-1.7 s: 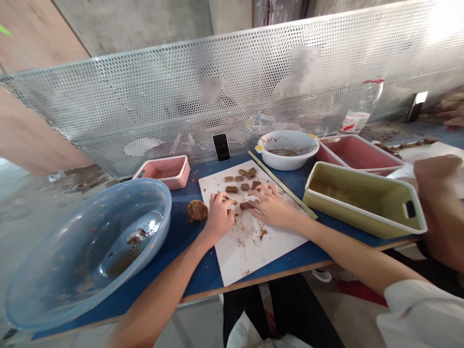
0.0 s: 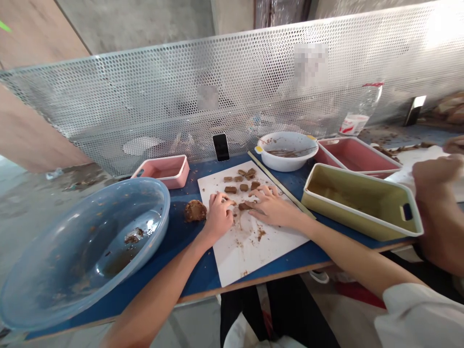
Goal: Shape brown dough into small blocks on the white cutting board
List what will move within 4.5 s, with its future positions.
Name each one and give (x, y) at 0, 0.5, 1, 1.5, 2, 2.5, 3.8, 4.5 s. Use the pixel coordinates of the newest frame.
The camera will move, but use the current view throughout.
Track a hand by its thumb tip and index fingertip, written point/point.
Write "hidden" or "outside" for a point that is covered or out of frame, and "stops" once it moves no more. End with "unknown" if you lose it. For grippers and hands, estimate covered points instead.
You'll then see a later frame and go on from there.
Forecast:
left hand: (225, 210)/(236, 206) (224, 210)/(235, 207) (225, 210)/(235, 206) (225, 210)/(235, 206) (226, 211)/(236, 206) (230, 212)/(240, 200) (238, 218)/(242, 211) (241, 219)/(243, 218)

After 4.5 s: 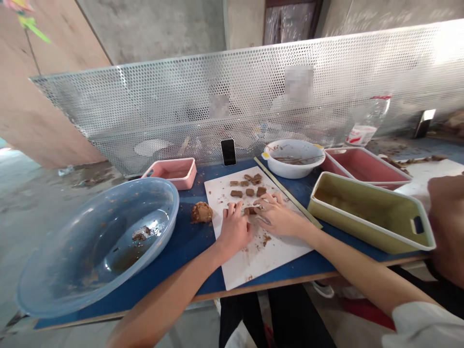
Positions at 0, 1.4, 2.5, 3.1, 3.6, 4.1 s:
left hand: (246, 222)/(249, 221) (238, 216)/(241, 214) (236, 215)/(240, 210) (236, 215)/(240, 210) (247, 219)/(251, 211) (241, 216)/(247, 209)
right hand: (257, 217)/(257, 217) (256, 219)/(248, 213) (254, 216)/(249, 212) (260, 208)/(264, 215) (263, 214)/(263, 217) (262, 213)/(261, 214)

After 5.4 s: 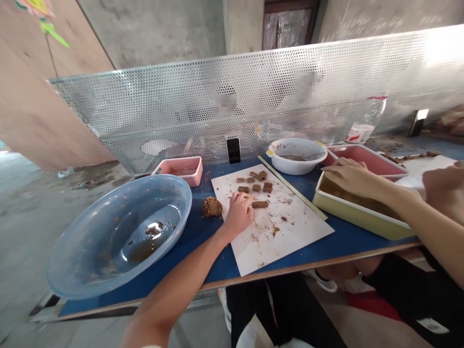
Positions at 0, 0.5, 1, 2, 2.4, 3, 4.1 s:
left hand: (246, 207)/(256, 199) (267, 209)/(258, 182) (264, 207)/(261, 186) (262, 206)/(258, 187) (262, 206)/(257, 186) (257, 195)/(256, 185) (248, 192)/(251, 184)

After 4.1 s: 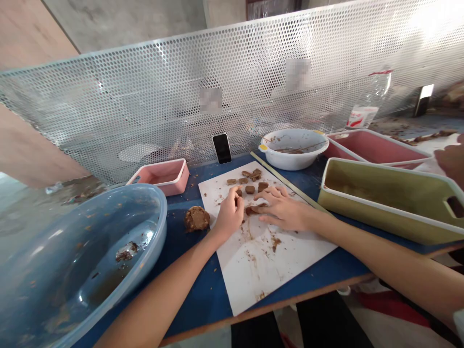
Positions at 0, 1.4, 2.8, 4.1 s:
left hand: (239, 197)/(243, 188) (246, 199)/(251, 193) (245, 201)/(252, 195) (241, 198)/(246, 188)
right hand: (259, 219)/(250, 213) (334, 180)/(328, 174) (275, 211)/(255, 217) (259, 220)/(249, 213)

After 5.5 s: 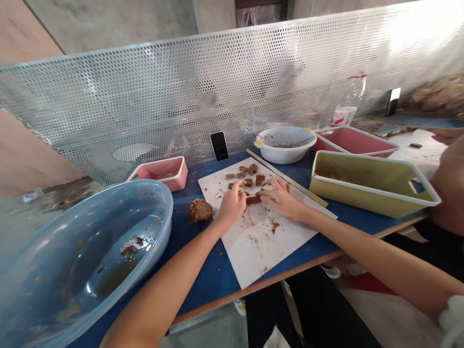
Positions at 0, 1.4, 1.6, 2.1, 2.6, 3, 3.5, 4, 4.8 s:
elongated brown dough block: (254, 200) (254, 199) (254, 199) (255, 200) (254, 199) (253, 199) (254, 199) (254, 201) (257, 210)
left hand: (242, 192)/(247, 183) (242, 191)/(247, 182) (242, 191)/(246, 182) (237, 187)/(240, 180) (238, 188)/(241, 180) (242, 191)/(245, 183) (243, 193)/(247, 186) (242, 194)/(247, 188) (251, 196)/(253, 197)
right hand: (261, 196)/(258, 199) (264, 195)/(263, 196) (262, 199)/(262, 197) (254, 203)/(254, 198) (254, 202)/(255, 199) (255, 202)/(257, 199) (258, 201)/(262, 197) (259, 203)/(264, 199) (262, 213)/(266, 208)

